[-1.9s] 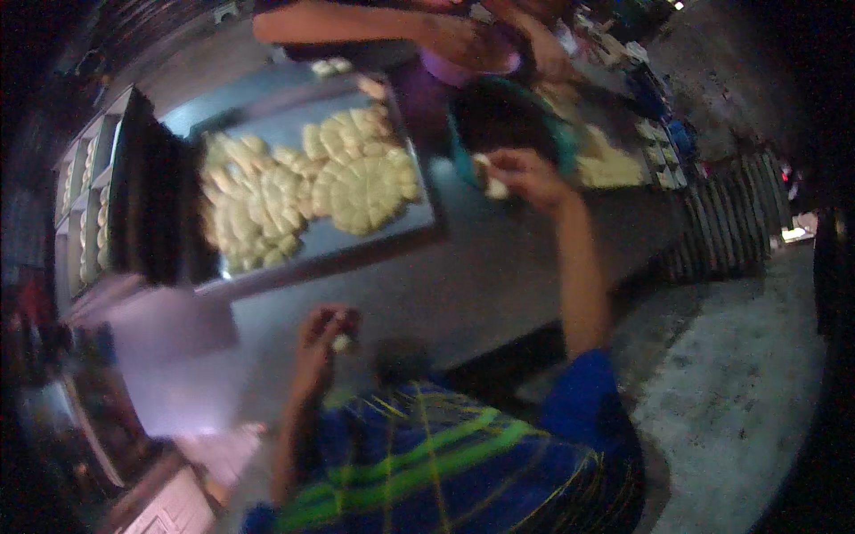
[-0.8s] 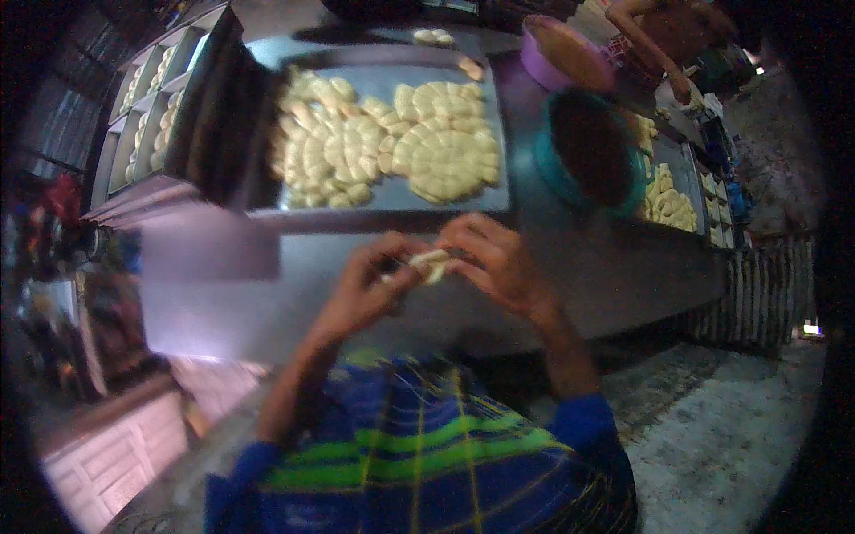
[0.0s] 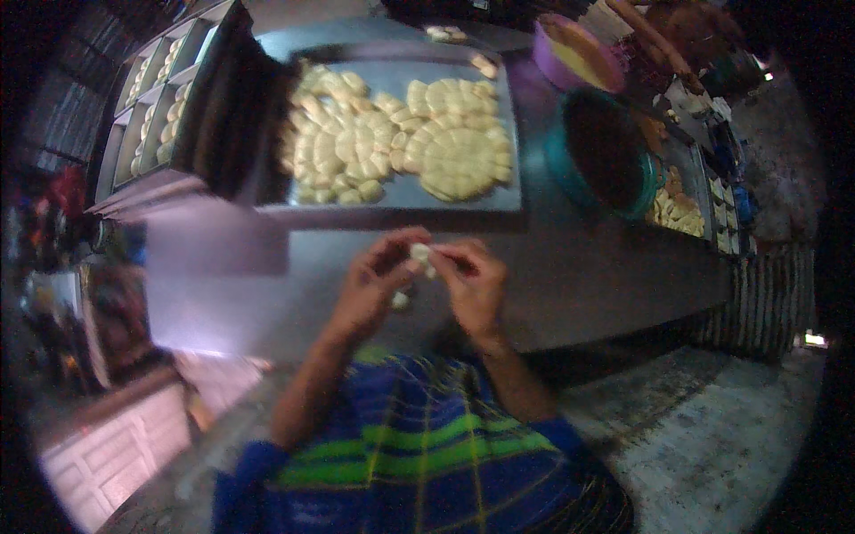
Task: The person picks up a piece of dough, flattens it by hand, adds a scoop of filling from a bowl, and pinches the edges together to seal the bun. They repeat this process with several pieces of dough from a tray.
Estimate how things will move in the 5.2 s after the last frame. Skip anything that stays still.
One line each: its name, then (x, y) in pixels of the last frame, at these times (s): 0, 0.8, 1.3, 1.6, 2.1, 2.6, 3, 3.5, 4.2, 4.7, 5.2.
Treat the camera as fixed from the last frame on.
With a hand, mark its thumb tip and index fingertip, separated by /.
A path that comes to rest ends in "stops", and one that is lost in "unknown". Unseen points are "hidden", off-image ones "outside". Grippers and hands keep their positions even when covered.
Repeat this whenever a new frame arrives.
pale dough piece: (421, 254) (422, 270) (413, 278) (404, 285) (420, 286) stops
pale dough piece: (370, 191) (370, 191) (370, 191) (370, 191) (370, 191) (368, 189) (423, 211) (516, 254) (592, 185) (533, 204) (457, 230)
left hand: (415, 261)/(419, 245) (414, 275)/(418, 272) (412, 286)/(403, 252) (381, 279)/(378, 230) (280, 269)/(279, 251) (297, 265)/(295, 249) (450, 248)/(445, 225) (493, 278)/(495, 252) (374, 270)/(375, 270) (448, 250)/(465, 254) (420, 228)/(436, 227)
right hand: (433, 259)/(434, 246) (424, 274)/(428, 262) (427, 282)/(429, 280) (422, 292)/(419, 274) (420, 252)/(410, 235) (371, 185)/(367, 183) (429, 263)/(414, 247) (511, 268)/(499, 243) (586, 185)/(576, 176) (538, 214)/(535, 172) (477, 250)/(481, 219)

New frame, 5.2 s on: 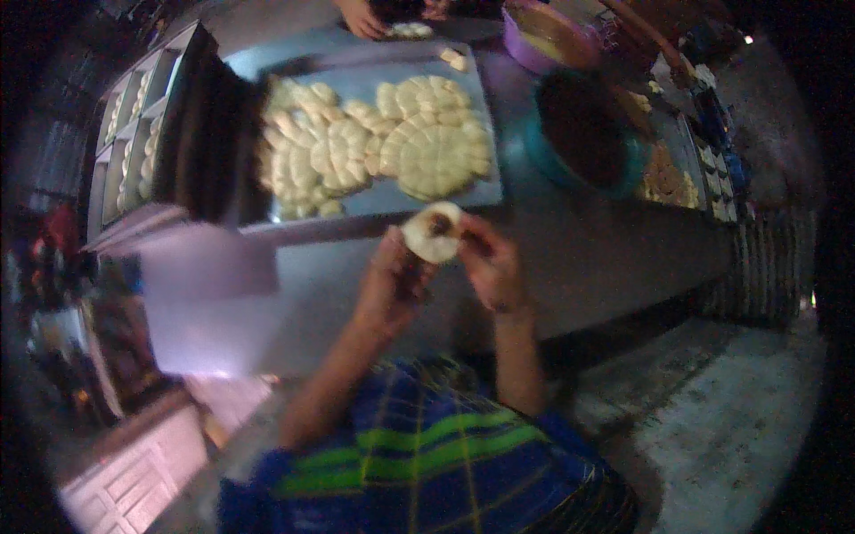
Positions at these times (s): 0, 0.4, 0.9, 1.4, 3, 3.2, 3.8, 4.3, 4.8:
pale dough piece: (434, 232) (422, 257) (398, 271) (404, 261) (403, 295) (405, 299) stops
pale dough piece: (330, 207) (330, 207) (330, 207) (330, 207) (330, 207) (330, 207) (330, 207) (330, 207) (355, 215)
left hand: (398, 233)/(416, 230) (413, 262)/(412, 250) (391, 251)/(403, 250) (400, 268)/(406, 249) (410, 300)/(398, 266) (408, 309)/(394, 262) (388, 307)/(392, 278) (383, 298)/(385, 270) (338, 200)/(335, 195)
right hand: (458, 250)/(459, 218) (440, 267)/(437, 246) (418, 278)/(406, 254) (419, 264)/(425, 249) (414, 293)/(422, 283) (414, 297)/(418, 277) (416, 314)/(415, 285) (411, 303)/(407, 274) (423, 266)/(428, 245)

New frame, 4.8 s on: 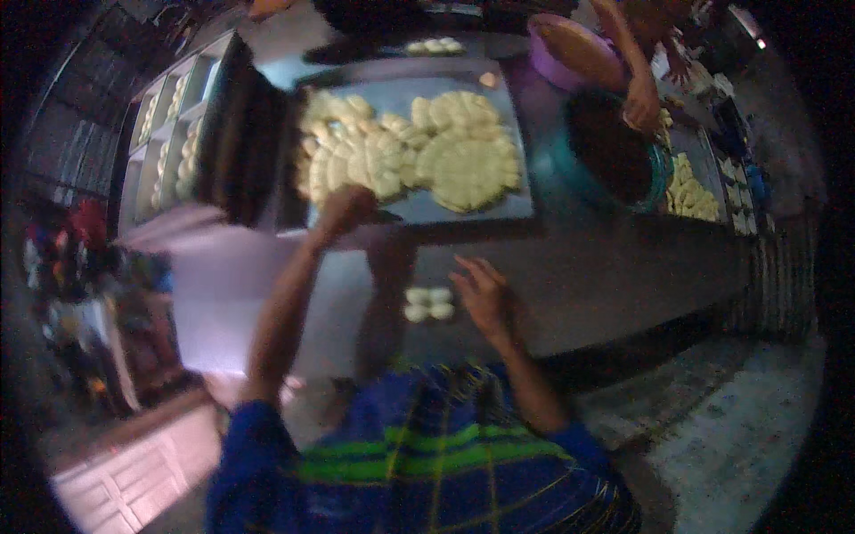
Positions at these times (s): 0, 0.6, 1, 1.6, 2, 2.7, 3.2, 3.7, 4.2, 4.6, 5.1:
pale dough piece: (390, 225) (420, 235) (504, 208) (616, 177) (601, 185) (496, 234) (459, 253) (454, 285) (434, 272) stops
left hand: (373, 210)/(370, 205) (388, 205)/(402, 204) (481, 267)/(476, 256) (416, 281)/(419, 279) (346, 284)/(350, 279) (456, 253)/(481, 253) (431, 257)/(448, 248) (448, 282)/(449, 274) (416, 261)/(434, 259) (429, 271)/(435, 255) (427, 261)/(435, 254)
right hand: (456, 276)/(462, 255) (424, 238)/(425, 226) (474, 280)/(451, 282) (613, 179)/(609, 165) (595, 183)/(587, 175) (509, 239)/(508, 195) (479, 264)/(474, 237) (472, 282)/(463, 262) (443, 292)/(435, 262) (447, 269)/(450, 251) (452, 283)/(441, 267)

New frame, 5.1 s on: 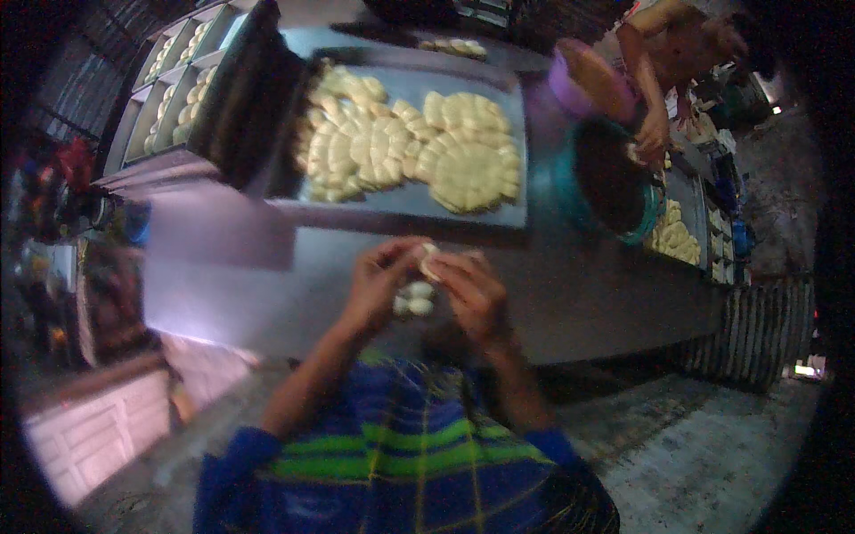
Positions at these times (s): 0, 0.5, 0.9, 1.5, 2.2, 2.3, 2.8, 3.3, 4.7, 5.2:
pale dough piece: (429, 260) (435, 275) (429, 277) (422, 282) (440, 293) stops
pale dough piece: (317, 194) (317, 194) (317, 194) (317, 194) (333, 199) (336, 199) (347, 203) hidden (584, 199) (474, 237)
left hand: (418, 251)/(426, 246) (432, 281)/(431, 275) (425, 269)/(426, 277) (434, 283)/(409, 231) (310, 194)/(300, 186) (311, 190)/(303, 185) (327, 195)/(331, 192) (472, 276)/(470, 254) (399, 271)/(406, 272) (440, 238)/(462, 245)
right hand: (440, 277)/(433, 259) (445, 271)/(444, 262) (437, 275)/(439, 273) (435, 283)/(438, 265) (439, 306)/(441, 289) (441, 300)/(446, 282) (382, 232)/(396, 203) (449, 285)/(436, 262) (583, 203)/(577, 182) (491, 247)/(500, 212)

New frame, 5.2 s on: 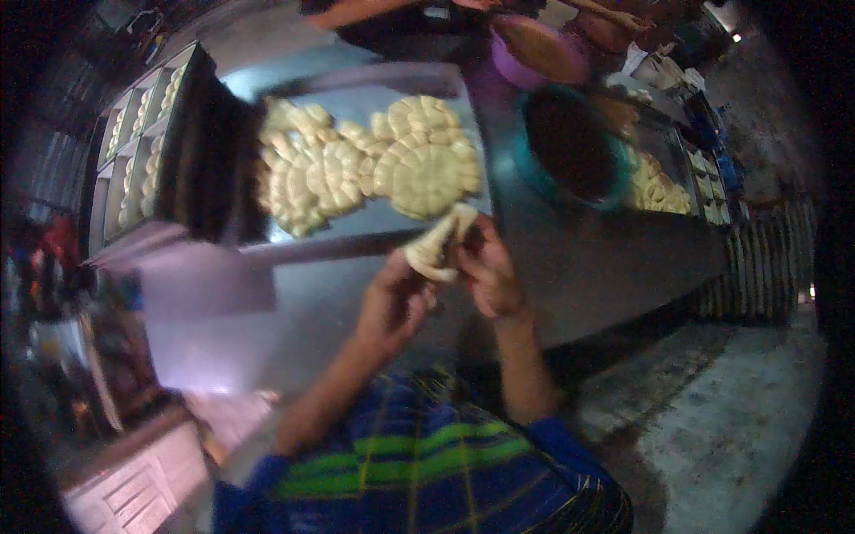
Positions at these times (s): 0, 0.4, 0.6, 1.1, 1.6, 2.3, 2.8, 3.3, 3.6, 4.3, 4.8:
pale dough piece: (440, 244) (415, 253) (417, 276) (398, 267) (401, 261) (409, 282) (424, 294) (427, 317) stops
pale dough piece: hidden hidden hidden hidden hidden hidden hidden hidden hidden (371, 243) (469, 239)
left hand: (404, 254)/(429, 255) (413, 261)/(405, 250) (415, 278)/(416, 268) (383, 262)/(397, 254) (398, 264)/(397, 246) (410, 285)/(412, 279) (419, 300)/(408, 249) (287, 236)/(278, 230) (303, 217)/(290, 212) (359, 265)/(351, 248) (473, 305)/(473, 280)
right hand: (457, 252)/(459, 214) (443, 276)/(430, 259) (438, 277)/(430, 254) (405, 285)/(400, 250) (413, 272)/(417, 253) (417, 279)/(423, 266) (435, 299)/(436, 284) (434, 328)/(431, 318) (440, 310)/(444, 297) (372, 248)/(375, 231) (436, 314)/(424, 298)

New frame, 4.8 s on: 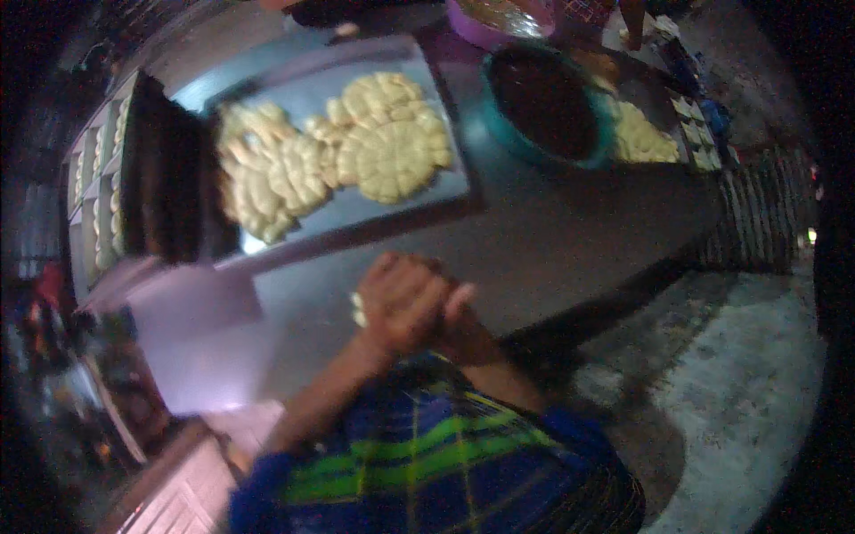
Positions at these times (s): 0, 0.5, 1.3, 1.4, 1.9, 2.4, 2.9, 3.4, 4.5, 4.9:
pale dough piece: (443, 220) (540, 205) (547, 138) (524, 146) (415, 231) (393, 250) (386, 267) (381, 256) (415, 279) (415, 267)
left hand: (453, 293)/(449, 267) (458, 247)/(458, 227) (372, 273)/(379, 273) (399, 261)/(412, 258) (380, 242)/(394, 244) (385, 250)/(383, 241) (365, 245)/(385, 246) (374, 266)/(377, 243) (407, 278)/(405, 269) (424, 272)/(408, 233)
right hand: (416, 306)/(403, 290) (537, 214)/(535, 182) (550, 144)/(530, 123) (532, 155)/(513, 120) (440, 238)/(435, 189) (418, 267)/(406, 244) (410, 271)/(395, 250) (392, 265)/(392, 246) (421, 276)/(423, 265) (431, 265)/(429, 250)

